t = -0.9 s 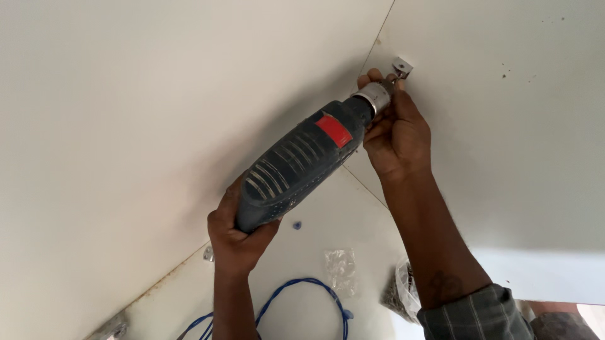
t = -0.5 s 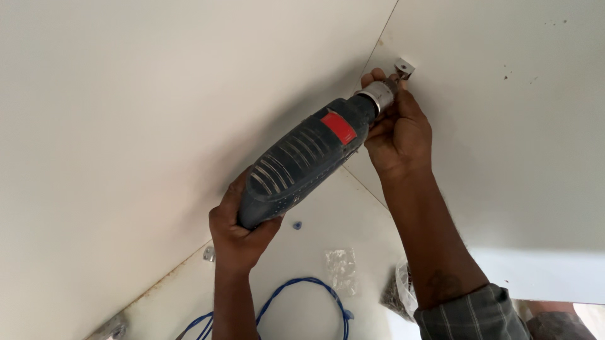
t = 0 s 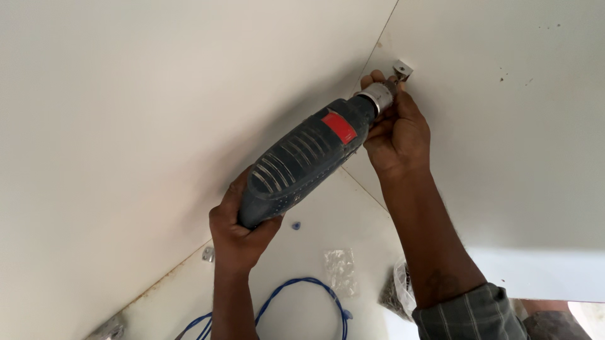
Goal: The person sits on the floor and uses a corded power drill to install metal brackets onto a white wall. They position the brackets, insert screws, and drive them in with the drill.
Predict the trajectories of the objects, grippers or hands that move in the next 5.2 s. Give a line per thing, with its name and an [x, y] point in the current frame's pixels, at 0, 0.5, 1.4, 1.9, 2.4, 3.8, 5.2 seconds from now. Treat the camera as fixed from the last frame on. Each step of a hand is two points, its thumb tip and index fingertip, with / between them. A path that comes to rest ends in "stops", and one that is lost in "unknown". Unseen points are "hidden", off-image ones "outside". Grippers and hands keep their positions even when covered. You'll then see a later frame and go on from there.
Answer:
dark blue corded power drill: [310, 156] [309, 157] [311, 158] [312, 156] [317, 155] [312, 173] [282, 179]
left hand: [278, 209]/[259, 166] [277, 208]/[258, 167] [279, 208]/[259, 167] [278, 209]/[260, 164] [284, 209]/[264, 164] [276, 217]/[264, 170] [276, 239]/[265, 217]
right hand: [403, 84]/[388, 78] [404, 85]/[389, 79] [404, 85]/[390, 79] [410, 86]/[376, 79] [369, 107]/[339, 109] [368, 129]/[332, 125] [395, 88]/[384, 85]

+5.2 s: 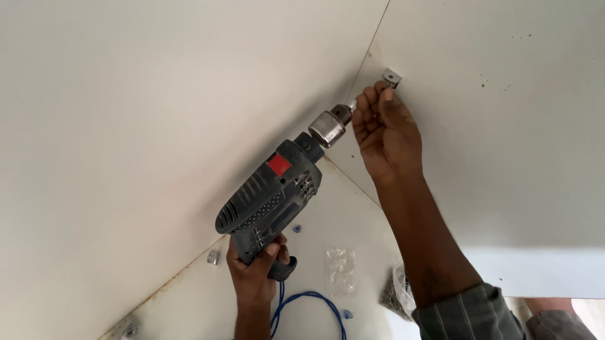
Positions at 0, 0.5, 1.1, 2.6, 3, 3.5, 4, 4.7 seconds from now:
dark blue corded power drill: [281, 183] [288, 190] [290, 191] [302, 155] [303, 153] stops
small metal screw: [389, 87] [378, 107] [381, 111] [395, 82] [392, 82] stops
left hand: [277, 242]/[266, 221] [278, 247]/[269, 225] [276, 247]/[265, 225] [271, 214]/[248, 171] [272, 215]/[249, 170] [272, 216]/[250, 167] [274, 214]/[255, 161] [270, 214]/[251, 159]
right hand: [387, 91]/[377, 89] [383, 110]/[368, 108] [383, 113]/[370, 115] [375, 92]/[353, 95] [372, 90]/[353, 95] [375, 90]/[354, 93] stops

